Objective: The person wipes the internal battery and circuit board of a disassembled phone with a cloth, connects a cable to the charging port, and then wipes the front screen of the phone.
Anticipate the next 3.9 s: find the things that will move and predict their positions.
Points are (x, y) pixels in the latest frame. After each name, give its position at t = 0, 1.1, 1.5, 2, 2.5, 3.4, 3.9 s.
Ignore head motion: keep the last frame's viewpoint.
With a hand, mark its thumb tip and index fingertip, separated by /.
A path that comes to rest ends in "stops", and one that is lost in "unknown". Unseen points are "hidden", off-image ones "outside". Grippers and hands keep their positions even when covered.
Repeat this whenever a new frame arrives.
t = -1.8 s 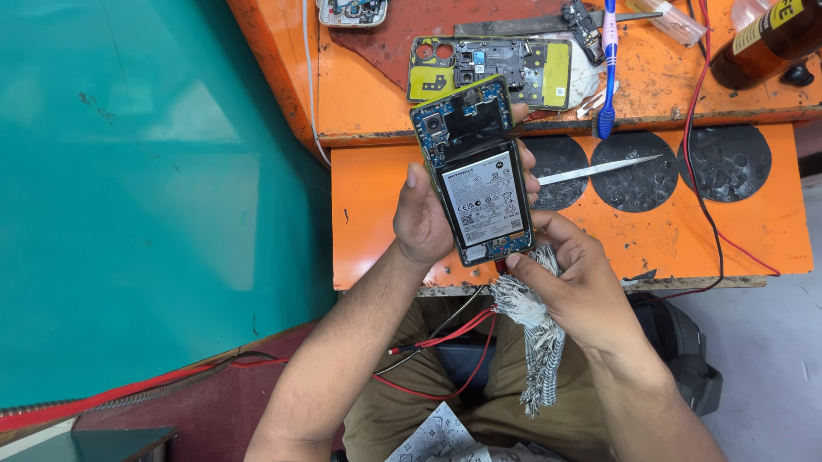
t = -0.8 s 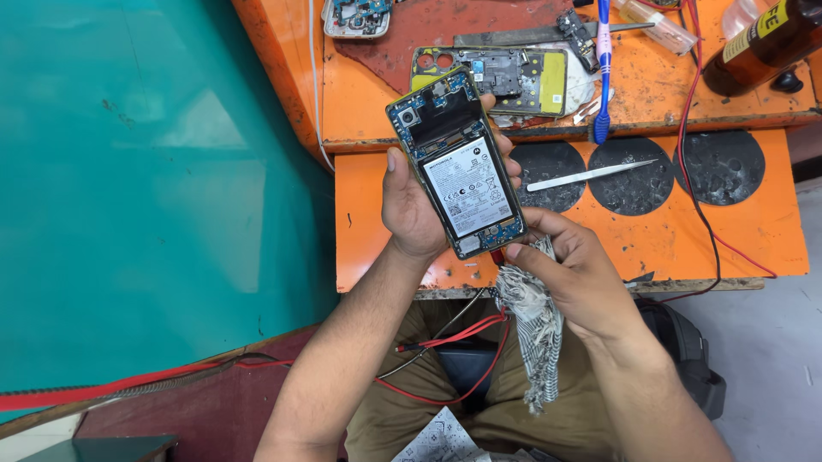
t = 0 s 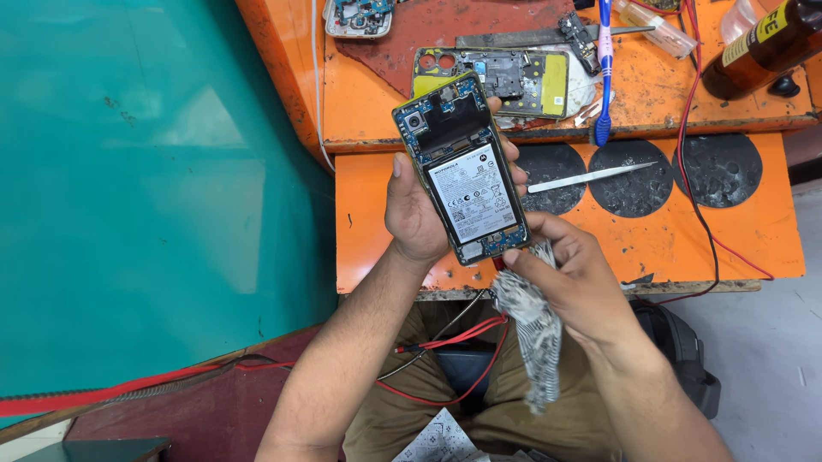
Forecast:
opened smartphone with exposed battery: (461, 168) (458, 169) (462, 171) (466, 171) (468, 170) (482, 169) (478, 171)
gray checkered fringed cloth: (536, 321) (537, 322) (534, 320) (534, 322) (537, 321) (523, 292) (517, 300)
red charging cable: (502, 316) (501, 309) (500, 307) (501, 319) (502, 317) (485, 299) (479, 307)
left hand: (393, 157)/(489, 112) (390, 162)/(485, 114) (396, 164)/(494, 123) (399, 152)/(497, 140) (402, 150)/(497, 130) (425, 118)/(505, 134) (439, 135)/(502, 145)
right hand: (509, 257)/(500, 229) (515, 251)/(502, 229) (513, 246)/(502, 231) (504, 246)/(499, 235) (514, 240)/(499, 226) (505, 236)/(492, 225) (499, 237)/(485, 219)

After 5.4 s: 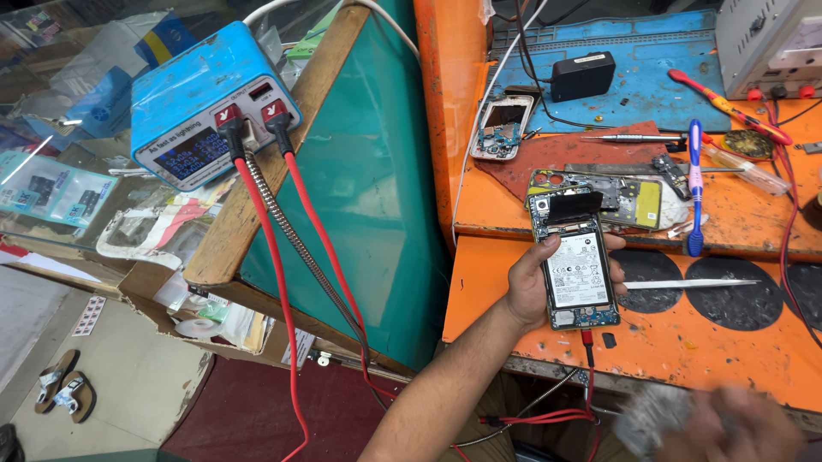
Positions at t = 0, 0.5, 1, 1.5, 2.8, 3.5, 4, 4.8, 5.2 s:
opened smartphone with exposed battery: (573, 259) (574, 260) (585, 258) (586, 256) (581, 260) (597, 319) (595, 308) (585, 275) (585, 276)
gray checkered fringed cloth: (655, 418) (728, 417) (716, 426) (739, 426) (754, 421) (615, 244) (623, 245) (723, 374) (715, 308)
red charging cable: (591, 375) (588, 374) (599, 369) (594, 367) (575, 376) (565, 393) (554, 393) (575, 393) (582, 393)
left hand: (553, 237)/(617, 249) (542, 224)/(613, 245) (544, 223)/(626, 246) (545, 221)/(629, 242) (570, 230)/(626, 250) (598, 285)/(623, 281) (603, 280)/(627, 296) (572, 247)/(625, 263) (573, 246)/(629, 262)
right hand: (694, 391)/(742, 373) (667, 434)/(688, 419) (719, 424)/(742, 425) (766, 457)/(766, 421) (767, 400)/(799, 410) (600, 265)/(633, 213) (620, 252)/(640, 247) (691, 418)/(704, 390) (708, 372)/(720, 332)

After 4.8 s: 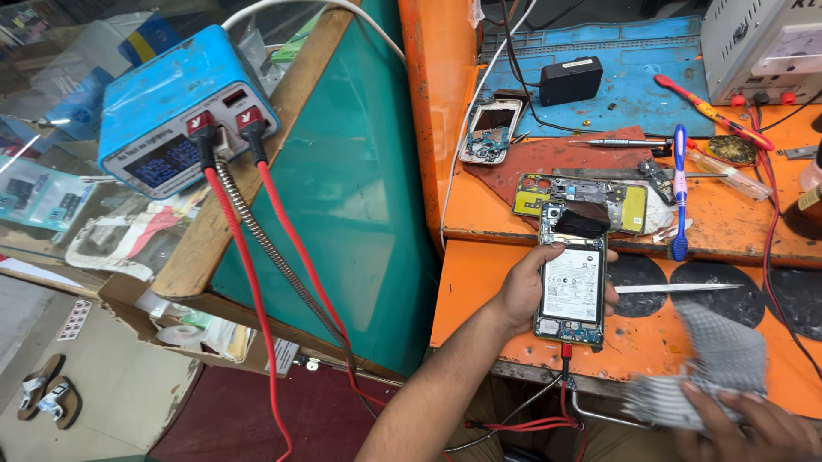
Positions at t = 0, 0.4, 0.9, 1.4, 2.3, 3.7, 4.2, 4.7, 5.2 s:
opened smartphone with exposed battery: (573, 273) (574, 274) (574, 268) (573, 256) (580, 255) (581, 249) (561, 175) (556, 177) (554, 172)
gray checkered fringed cloth: (709, 370) (696, 307) (699, 405) (708, 401) (762, 418) outside outside stops
red charging cable: (564, 390) (570, 390) (575, 376) (577, 364) (584, 370) (591, 360) (616, 309) (622, 340) (630, 348)
left hand: (560, 246)/(612, 261) (561, 245)/(616, 260) (555, 236)/(610, 250) (555, 224)/(612, 239) (561, 222)/(617, 239) (560, 216)/(617, 230) (537, 150)/(592, 137) (551, 180)/(612, 162) (544, 163)/(604, 166)
right hand: (678, 413)/(690, 386) (693, 368)/(704, 329) (702, 444)/(710, 437) (663, 419)/(710, 402) (733, 438)/(739, 412) (784, 309)/outside (595, 226)/(576, 240) (593, 231)/(589, 250) (594, 239)/(580, 248)

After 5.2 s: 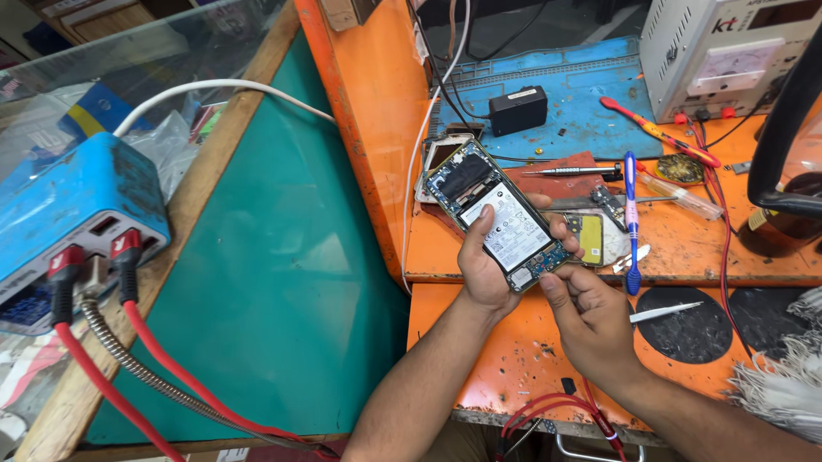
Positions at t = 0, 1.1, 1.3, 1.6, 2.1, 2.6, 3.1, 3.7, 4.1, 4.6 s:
opened smartphone with exposed battery: (497, 216) (508, 221) (521, 231) (520, 237) (533, 235) (531, 235) (498, 230) (480, 233) (475, 233) (467, 230)
red charging cable: (593, 398) (613, 400) (615, 381) (610, 354) (607, 342) (605, 349) (605, 350) (608, 355) (609, 357) (606, 363)
left hand: (486, 207)/(546, 207) (485, 210)/(538, 208) (507, 220)/(551, 222) (457, 218)/(555, 225) (467, 217)/(561, 231) (472, 213)/(557, 228) (483, 223)/(537, 230) (470, 233)/(520, 222) (473, 240)/(515, 222) (481, 239)/(514, 220)
right hand: (547, 280)/(536, 289) (558, 300)/(549, 281) (554, 320)/(553, 306) (551, 282)/(568, 271) (557, 284)/(575, 258) (600, 294)/(581, 253) (554, 299)/(562, 287) (546, 293)/(558, 290) (540, 294)/(555, 289) (530, 293)/(538, 289)

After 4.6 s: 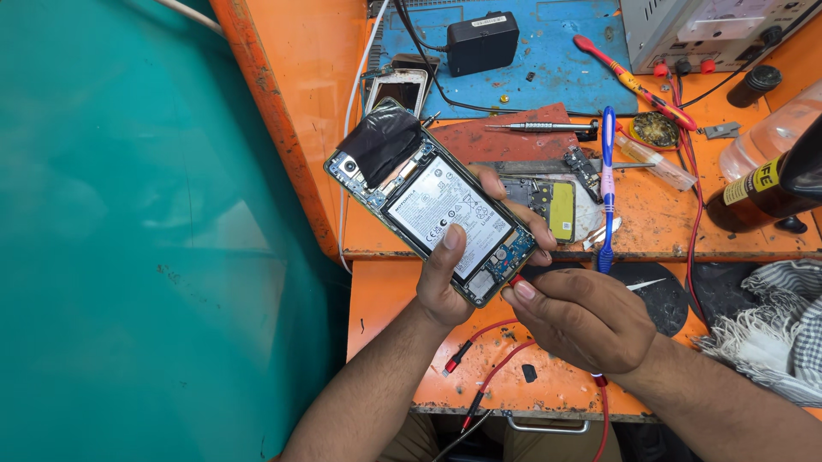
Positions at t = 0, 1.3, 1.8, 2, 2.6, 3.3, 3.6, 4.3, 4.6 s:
opened smartphone with exposed battery: (433, 209) (511, 221) (514, 225) (515, 225) (514, 225) (515, 226) (515, 226) (518, 234) (525, 234)
red charging cable: (604, 390) (511, 391) (507, 391) (508, 392) (507, 392) (509, 398) (509, 397) (513, 408) (513, 401)
left hand: (453, 226)/(495, 197) (430, 196)/(584, 207) (433, 209)/(585, 206) (434, 212)/(589, 209) (437, 212)/(593, 218) (436, 220)/(591, 220) (440, 216)/(589, 221) (444, 225)/(604, 225) (454, 222)/(577, 240)
right hand: (509, 291)/(522, 290) (555, 245)/(565, 275) (554, 251)/(564, 282) (556, 252)/(563, 282) (555, 255)/(562, 285) (554, 255)/(564, 285) (555, 256)/(564, 287) (561, 261)/(575, 295) (586, 241)/(601, 228)

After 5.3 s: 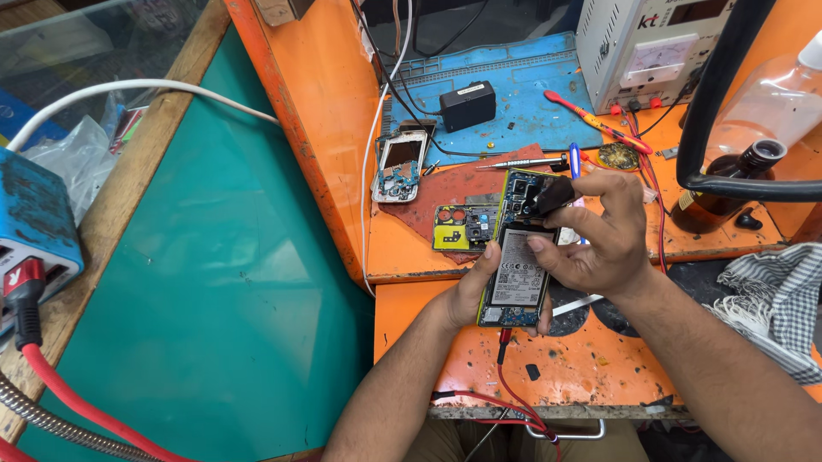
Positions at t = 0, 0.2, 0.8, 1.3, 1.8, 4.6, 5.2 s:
opened smartphone with exposed battery: (519, 250) (519, 251) (516, 249) (514, 256) (508, 257) (498, 302) (506, 232)
red charging cable: (503, 381) (501, 381) (498, 375) (493, 373) (506, 373) hidden (514, 346)
left hand: (484, 240)/(556, 271) (489, 243)/(557, 277) (465, 249)/(558, 269) (460, 259)/(551, 284) (485, 269)/(557, 271) (498, 276)/(524, 299) (463, 209)/(542, 230)
right hand: (529, 239)/(553, 223) (533, 234)/(568, 226) (556, 231)/(564, 218) (558, 246)/(566, 224) (556, 242)/(564, 222) (594, 263)/(593, 245) (546, 216)/(545, 199)

